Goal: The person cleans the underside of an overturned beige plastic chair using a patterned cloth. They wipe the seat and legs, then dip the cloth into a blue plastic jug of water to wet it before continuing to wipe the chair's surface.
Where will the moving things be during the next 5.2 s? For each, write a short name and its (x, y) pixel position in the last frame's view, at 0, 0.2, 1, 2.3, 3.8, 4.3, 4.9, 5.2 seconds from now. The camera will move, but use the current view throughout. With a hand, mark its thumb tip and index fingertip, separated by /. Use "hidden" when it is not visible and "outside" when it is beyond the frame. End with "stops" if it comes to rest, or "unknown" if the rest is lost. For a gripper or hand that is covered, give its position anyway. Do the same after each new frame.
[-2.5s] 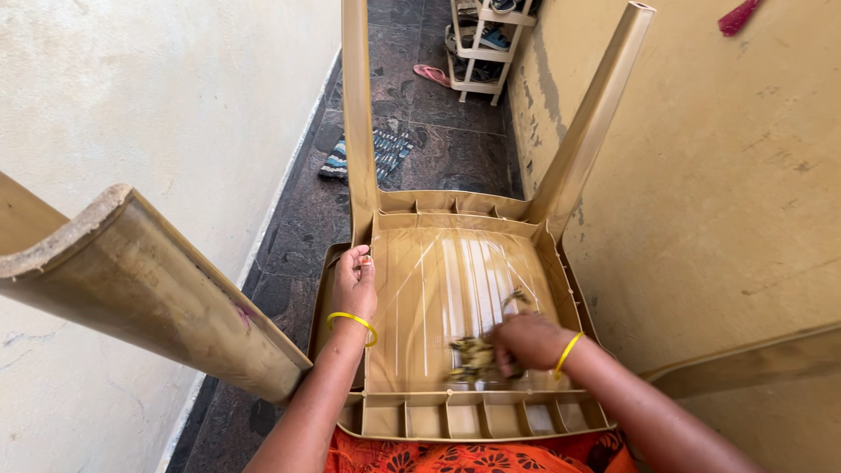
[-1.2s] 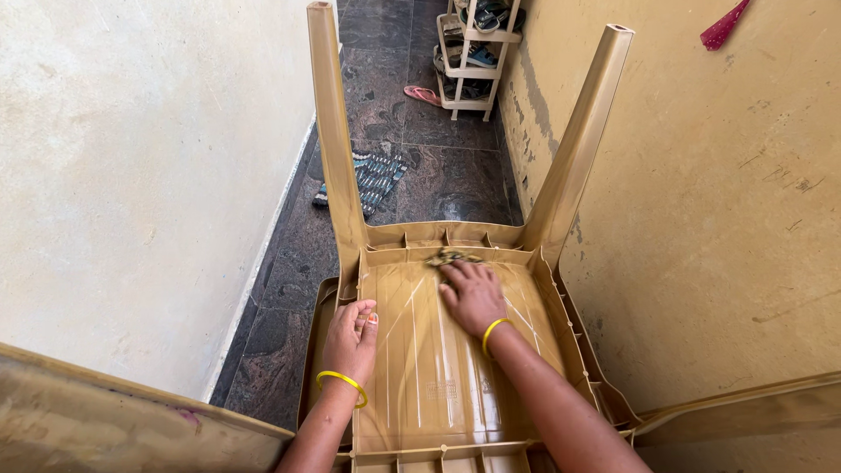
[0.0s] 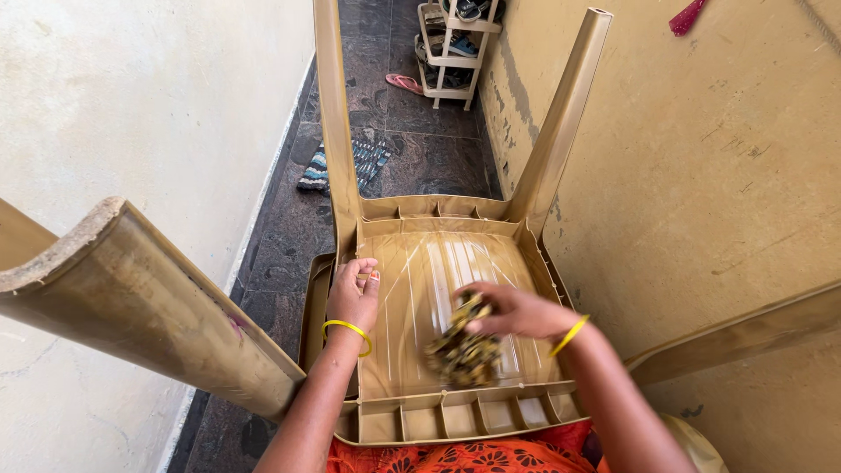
yellow and black patterned cloth: (463, 344) (513, 329) (400, 289) (526, 368) (511, 246) (432, 229) (465, 305) (538, 321)
left hand: (377, 275)/(373, 263) (377, 277)/(373, 263) (361, 270)/(360, 261) (360, 267)/(355, 255) (530, 280)/(527, 255) (433, 248)/(419, 225) (499, 350)/(507, 324) (527, 328)/(528, 323)
right hand: (477, 330)/(460, 304) (528, 310)/(528, 290) (390, 287)/(374, 278) (527, 369)/(539, 366) (538, 248)/(534, 246) (536, 248)/(531, 248) (533, 250)/(534, 247) (531, 252)/(536, 247)

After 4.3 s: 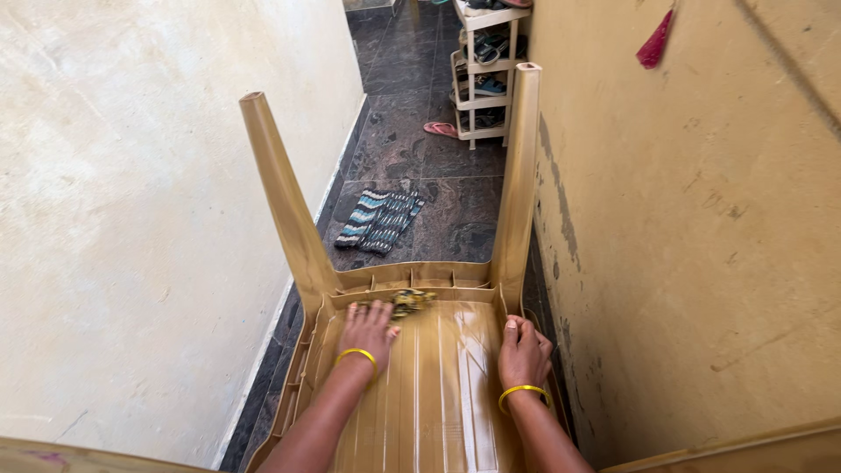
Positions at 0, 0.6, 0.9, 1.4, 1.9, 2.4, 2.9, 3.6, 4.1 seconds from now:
yellow and black patterned cloth: (398, 305) (424, 394) (495, 421) (392, 343) (309, 295) (335, 306) (327, 323) (327, 343) (285, 360)
left hand: (397, 326)/(387, 301) (457, 451)/(473, 417) (480, 431)/(485, 423) (418, 374)/(408, 343) (310, 300)/(300, 285) (334, 327)/(326, 316) (320, 334)/(320, 321) (314, 364)/(317, 353) (277, 355)/(276, 344)
right hand: (510, 324)/(510, 321) (507, 325)/(513, 320) (505, 328)/(515, 320) (501, 331)/(514, 320) (433, 351)/(444, 318) (328, 355)/(329, 326) (330, 362)/(327, 332) (353, 382)/(340, 369) (355, 374)/(345, 369)

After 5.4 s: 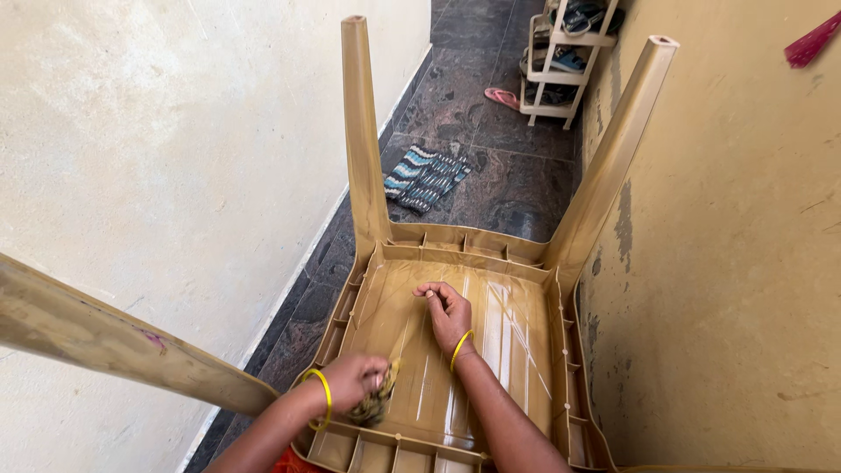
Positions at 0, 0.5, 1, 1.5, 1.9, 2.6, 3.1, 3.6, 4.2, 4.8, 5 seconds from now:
beige plastic chair: (453, 347) (449, 348) (450, 341) (430, 330) (430, 330) (435, 330) (433, 333) (437, 333) stops
yellow and black patterned cloth: (374, 394) (418, 272) (424, 269) (405, 258) (409, 244) (401, 247) (434, 229) (472, 210) (488, 242) (507, 255) (513, 245)
left hand: (383, 384)/(394, 377) (381, 299)/(383, 274) (386, 308)/(379, 286) (374, 308)/(373, 286) (373, 308)/(371, 283) (375, 311)/(374, 286) (375, 313)/(372, 287) (370, 323)/(371, 289) (374, 316)/(372, 287) stops
right hand: (430, 293)/(421, 290) (446, 288)/(443, 274) (435, 281)/(439, 269) (389, 238)/(393, 236) (394, 221)/(413, 224) (408, 229)/(414, 224) (425, 247)/(446, 245) (482, 193)/(472, 190) (498, 245)/(484, 243) (513, 259)/(526, 256) (509, 234)/(516, 236)

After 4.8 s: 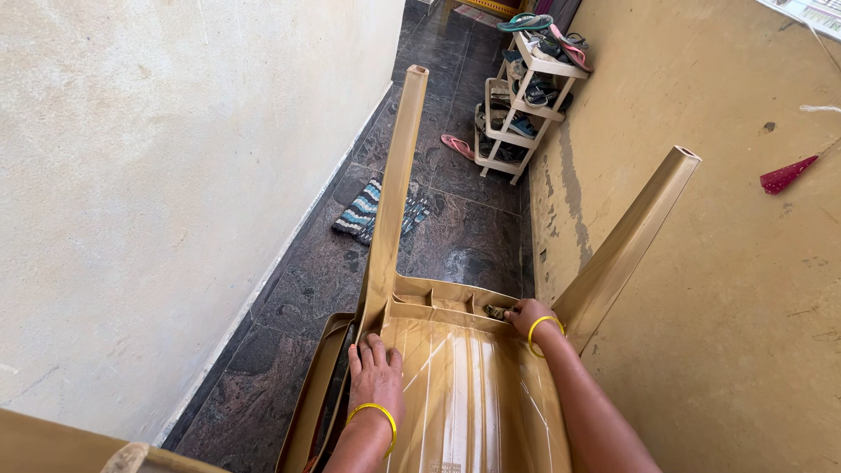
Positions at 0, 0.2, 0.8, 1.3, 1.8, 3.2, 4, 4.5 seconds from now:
yellow and black patterned cloth: (499, 313) (511, 305) (423, 296) (438, 300) (529, 316) (588, 349) (436, 357) (535, 374)
left hand: (384, 386)/(383, 346) (391, 381)/(385, 347) (385, 381)/(383, 344) (385, 377)/(382, 345) (386, 385)/(383, 347) (397, 370)/(388, 342) (394, 334)/(378, 309) (395, 336)/(380, 314)
right hand: (507, 317)/(517, 315) (510, 294)/(514, 296) (455, 306)/(433, 299) (467, 303)/(452, 303) (559, 305)/(550, 301) (631, 312)/(629, 324) (411, 379)/(414, 340) (517, 373)/(543, 354)

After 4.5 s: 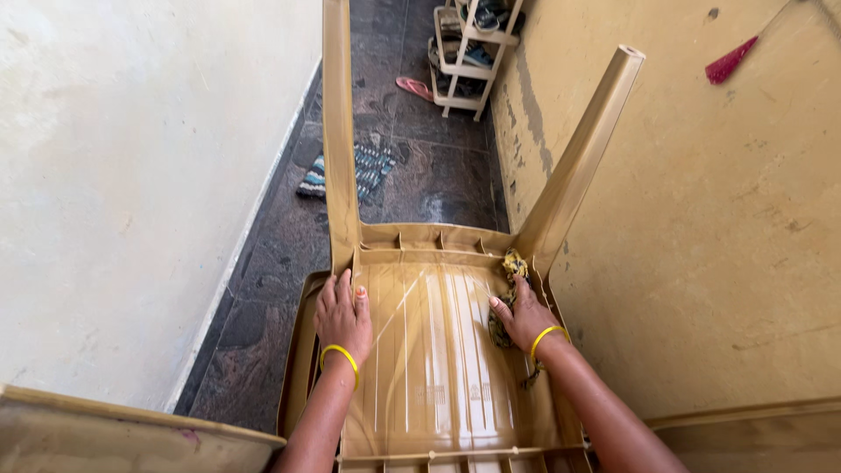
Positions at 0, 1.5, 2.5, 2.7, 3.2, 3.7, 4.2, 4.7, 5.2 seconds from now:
beige plastic chair: (444, 352) (450, 342) (445, 339) (446, 340) (453, 353) (445, 337) (458, 345) (471, 340) (452, 343)
yellow and black patterned cloth: (510, 302) (426, 392) (362, 421) (430, 416) (518, 342) (495, 305) (521, 255) (546, 268) (532, 282)
left hand: (362, 289)/(345, 270) (327, 277)/(322, 254) (343, 279)/(341, 258) (343, 278)/(341, 258) (367, 289)/(345, 261) (486, 343)/(495, 315) (525, 242)/(519, 233) (535, 293)/(530, 287) (532, 286)/(523, 279)
right hand: (491, 304)/(516, 282) (431, 413)/(427, 380) (390, 442)/(376, 456) (458, 421)/(449, 438) (539, 322)/(511, 310) (557, 352)/(558, 323) (551, 356)/(561, 319) (558, 356)/(561, 318) (543, 362)/(544, 340)

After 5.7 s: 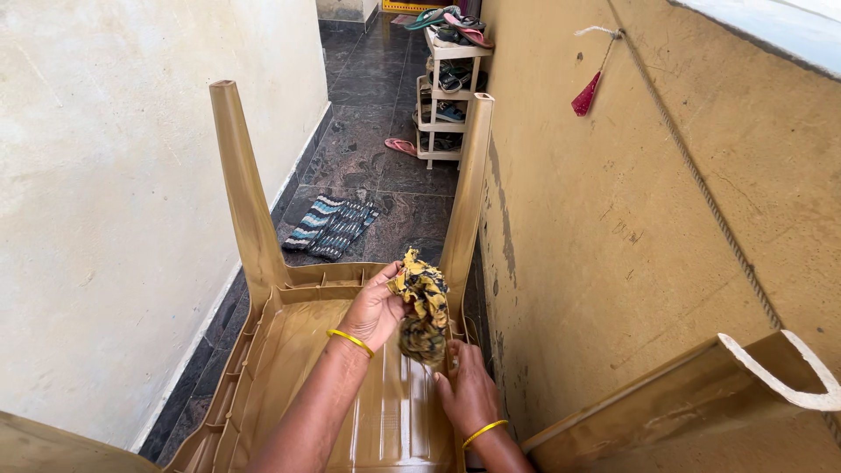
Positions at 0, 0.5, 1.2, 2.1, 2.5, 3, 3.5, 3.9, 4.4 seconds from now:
yellow and black patterned cloth: (422, 306) (448, 355) (464, 342) (479, 394) (485, 401) (482, 412) (452, 318) (418, 302) (452, 394)
left hand: (404, 276)/(413, 263) (420, 335)/(416, 307) (322, 386)/(326, 351) (326, 388)/(331, 352) (320, 388)/(327, 350) (287, 358)/(266, 319) (290, 367)/(279, 339) (291, 369)/(279, 343) (293, 368)/(280, 346)
right hand: (438, 376)/(455, 341) (462, 396)/(475, 347) (466, 343)/(476, 331) (486, 401)/(482, 371) (497, 393)/(482, 378) (499, 443)/(490, 438) (484, 325)/(480, 304) (442, 339)/(426, 310) (463, 410)/(456, 410)

